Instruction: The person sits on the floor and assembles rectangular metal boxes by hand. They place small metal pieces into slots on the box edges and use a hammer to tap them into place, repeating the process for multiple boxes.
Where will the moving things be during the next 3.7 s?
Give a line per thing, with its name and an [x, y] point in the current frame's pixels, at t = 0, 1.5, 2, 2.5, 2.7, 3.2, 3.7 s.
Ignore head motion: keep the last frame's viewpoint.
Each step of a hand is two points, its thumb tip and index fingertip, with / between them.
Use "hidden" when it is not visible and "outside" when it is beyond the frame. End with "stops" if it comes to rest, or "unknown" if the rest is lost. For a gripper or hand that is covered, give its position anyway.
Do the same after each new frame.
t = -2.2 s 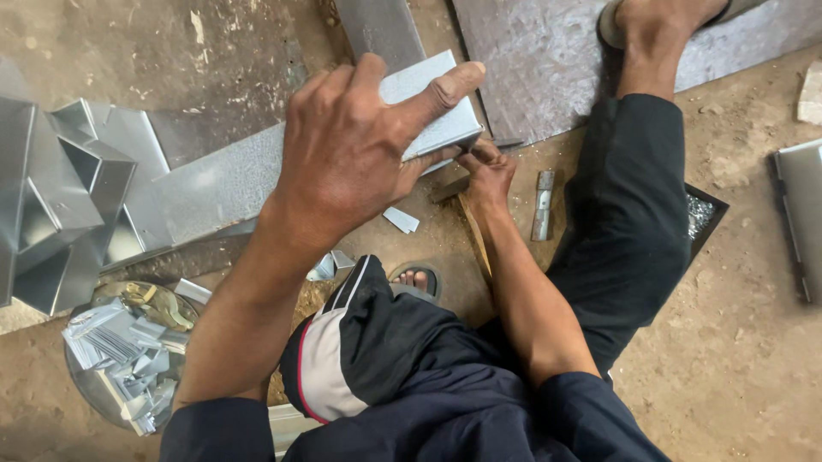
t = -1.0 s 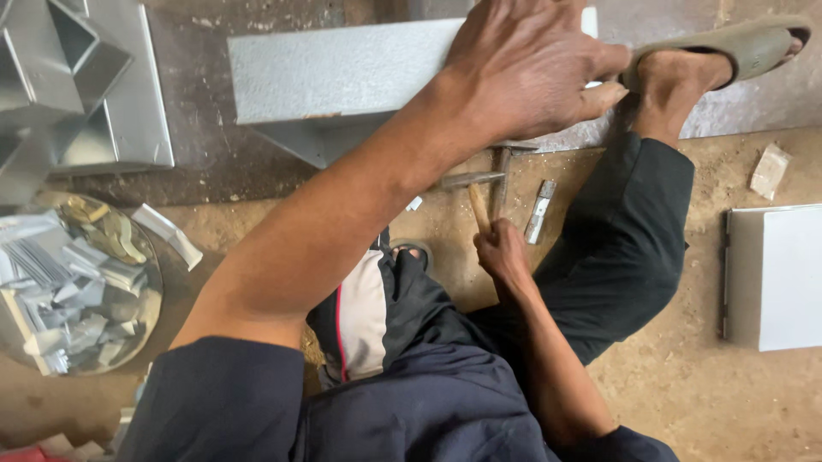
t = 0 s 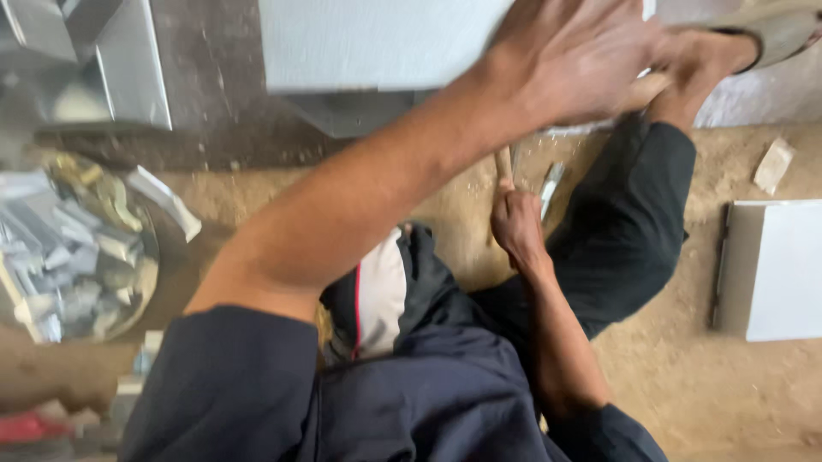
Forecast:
square sheet-metal box: hidden [428, 44] [401, 56] [422, 95] [400, 106] [613, 97] [680, 80]
pointed hammer with dark handle: [503, 164] [501, 179] [501, 221] [501, 221] [501, 221] [501, 221] hidden
right hand: [507, 185]/[505, 201] [497, 197]/[498, 210] [524, 119]/[525, 108] [525, 131]/[523, 123] [513, 137]/[509, 118] [527, 132]/[539, 110] [437, 143]/[450, 126]

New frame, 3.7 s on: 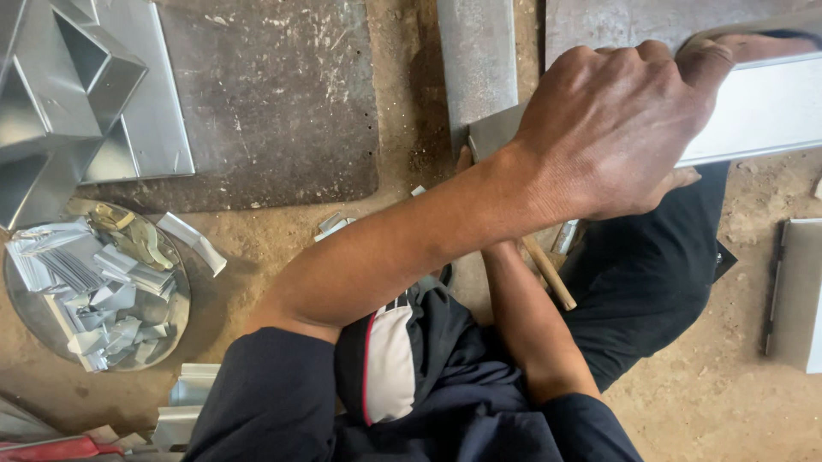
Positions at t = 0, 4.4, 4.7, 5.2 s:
square sheet-metal box: [719, 113] hidden [461, 64] [481, 76]
hammer with light wooden handle: [539, 262] [499, 224] [485, 231] [485, 231]
right hand: [454, 170]/[467, 151] [513, 249]/[514, 258] [547, 247]/[545, 240] [677, 287]/[676, 281]

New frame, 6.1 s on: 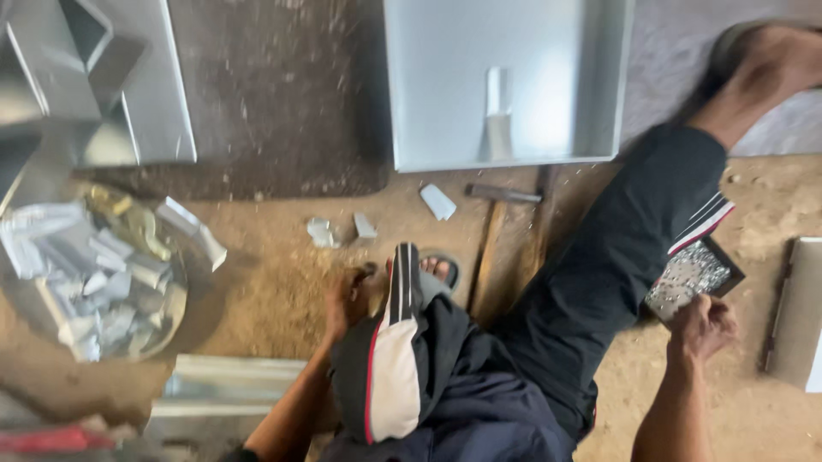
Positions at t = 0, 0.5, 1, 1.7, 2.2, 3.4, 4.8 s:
square sheet-metal box: [505, 74] [505, 74] [544, 62] [512, 76] [509, 57] stops
hammer with light wooden handle: [493, 231] [493, 231] [493, 231] [493, 231] [495, 222] [611, 183] [565, 245]
short dark steel punch: [366, 272] [468, 189] [497, 155] [481, 205] [466, 73] [509, 114] [518, 75]
left hand: [370, 276]/[369, 269] [467, 166]/[468, 149] [473, 130]/[483, 126] [473, 186]/[476, 177] [494, 95]/[482, 99] [505, 125]/[516, 116] [515, 99]/[524, 74]
right hand: [701, 297]/[698, 296] [528, 204]/[526, 195] [506, 146]/[514, 133] [554, 168]/[543, 158] [475, 246]/[499, 244] [580, 228]/[575, 250] [561, 277]/[550, 304]

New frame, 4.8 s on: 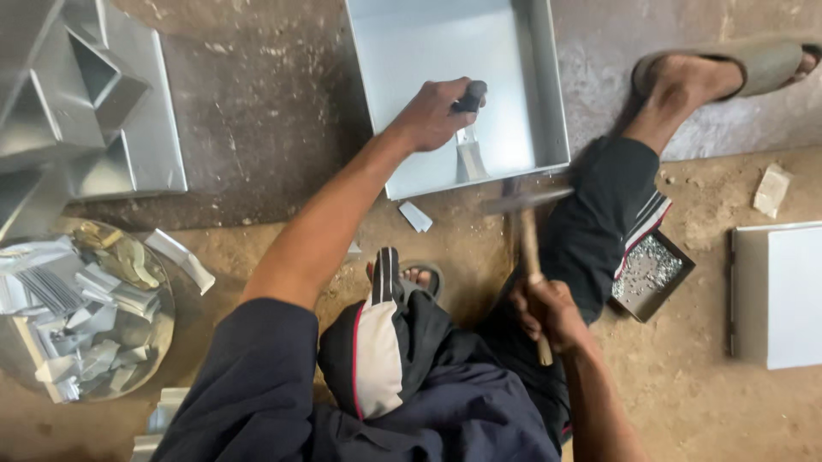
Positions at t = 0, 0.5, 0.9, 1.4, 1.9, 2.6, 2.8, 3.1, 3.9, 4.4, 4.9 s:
square sheet-metal box: [456, 77] [456, 77] [469, 75] outside [451, 97] [451, 97] [451, 97] [451, 97] [451, 97] [451, 97] [464, 43]
hammer with light wooden handle: [529, 244] [479, 234] [481, 233] [484, 230] [483, 237] [490, 246] stops
short dark steel punch: [470, 98] [359, 217] [364, 221] [364, 221] [364, 221] [364, 221] [364, 221] [364, 221] [364, 221] hidden hidden
small folded metal tab: [416, 216] [416, 216] [416, 216] [416, 216] [416, 216] [403, 212] [412, 233] [455, 260] [493, 217] [516, 205] [545, 139]
left hand: [472, 120]/[477, 100] [359, 223]/[348, 208] [377, 90]/[381, 81] [356, 32]/[364, 33] [301, 117]/[287, 100] [370, 218]/[369, 208] [403, 235]/[403, 214] [417, 233]/[423, 226] [483, 236]/[494, 200] [488, 198]/[505, 167] [479, 147]/[523, 113]
right hand: [531, 276]/[524, 302] [469, 263]/[478, 265] [481, 263]/[494, 251] [480, 263]/[501, 236] [487, 280]/[502, 248] [406, 229]/[414, 223] [419, 248]/[419, 238] [458, 267]/[451, 259] [492, 232]/[493, 215] [516, 209]/[521, 197] [534, 152]/[552, 144]

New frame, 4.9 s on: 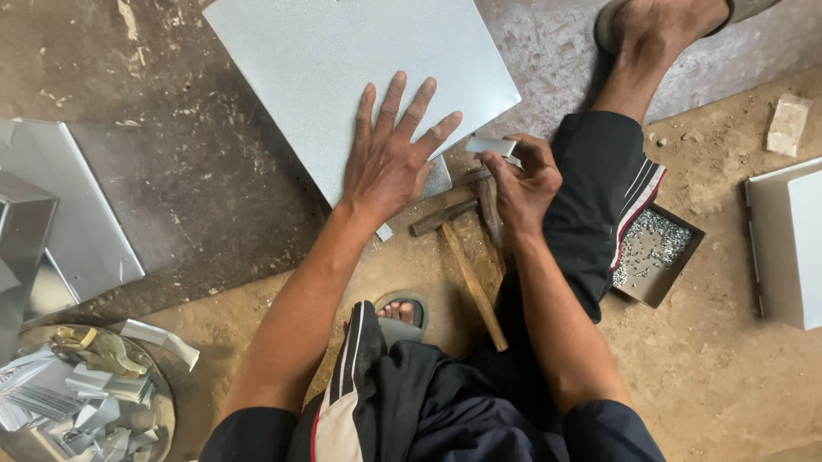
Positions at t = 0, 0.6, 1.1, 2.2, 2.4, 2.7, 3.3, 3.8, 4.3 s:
square sheet-metal box: [360, 71] [361, 74] [364, 73] [368, 75] [367, 74] [363, 67] [364, 74] [367, 116] [344, 72]
small folded metal tab: [492, 146] [491, 141] [491, 138] [482, 133] [481, 131] [478, 134] hidden hidden hidden
small folded metal tab: [384, 232] [384, 232] [384, 232] [384, 232] [384, 232] [384, 232] [384, 232] [384, 232] [363, 231]
left hand: [427, 162]/[462, 119] [425, 161]/[462, 121] [425, 159]/[461, 121] [423, 152]/[463, 120] [427, 160]/[462, 119] [426, 160]/[461, 122] [421, 158]/[461, 122] [408, 189]/[423, 144] [338, 267]/[328, 243]
right hand: [489, 155]/[507, 141] [493, 146]/[507, 139] [487, 141]/[504, 134] [467, 140]/[484, 136] [468, 147]/[494, 131] [485, 137]/[479, 120] [473, 138]/[472, 135] [472, 162]/[478, 168] [371, 243]/[384, 234]

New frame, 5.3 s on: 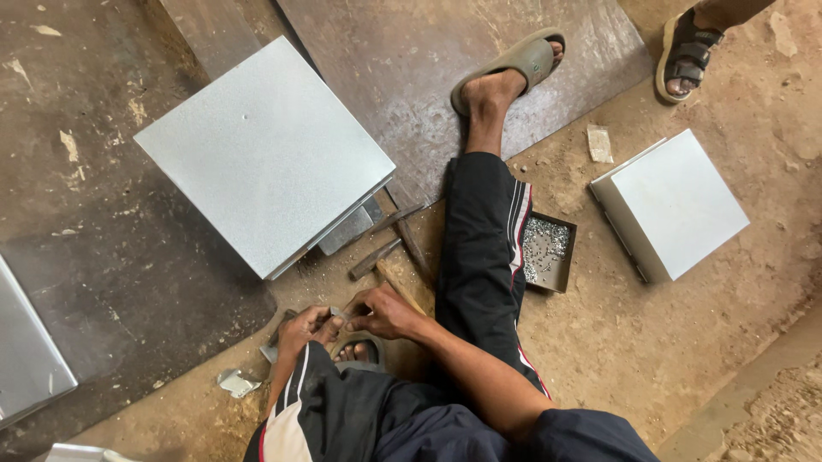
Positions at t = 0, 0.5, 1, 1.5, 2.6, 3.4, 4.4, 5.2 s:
square sheet-metal box: [265, 157] [265, 157] [267, 155] [267, 183] [283, 192] [285, 196] [316, 167] [318, 165]
pointed hammer with dark handle: [410, 244] [410, 244] [410, 244] [410, 244] [410, 244] [410, 244] [404, 243] [380, 238]
small folded metal tab: [337, 314] [343, 301] [346, 288] [345, 273] [320, 257] [327, 259] [349, 233] [350, 229]
left hand: [340, 317]/[335, 311] [323, 311]/[316, 290] [243, 215]/[231, 216] [247, 235]/[234, 230] [257, 235]/[234, 231] [256, 238]/[233, 233] [274, 191]/[217, 189] [328, 251]/[344, 231]
right hand: [348, 327]/[350, 312] [347, 315]/[346, 305] [347, 298]/[347, 291] [346, 281]/[352, 261] [326, 277]/[338, 258] [315, 261]/[329, 251] [405, 248]/[418, 244] [393, 261]/[400, 274]

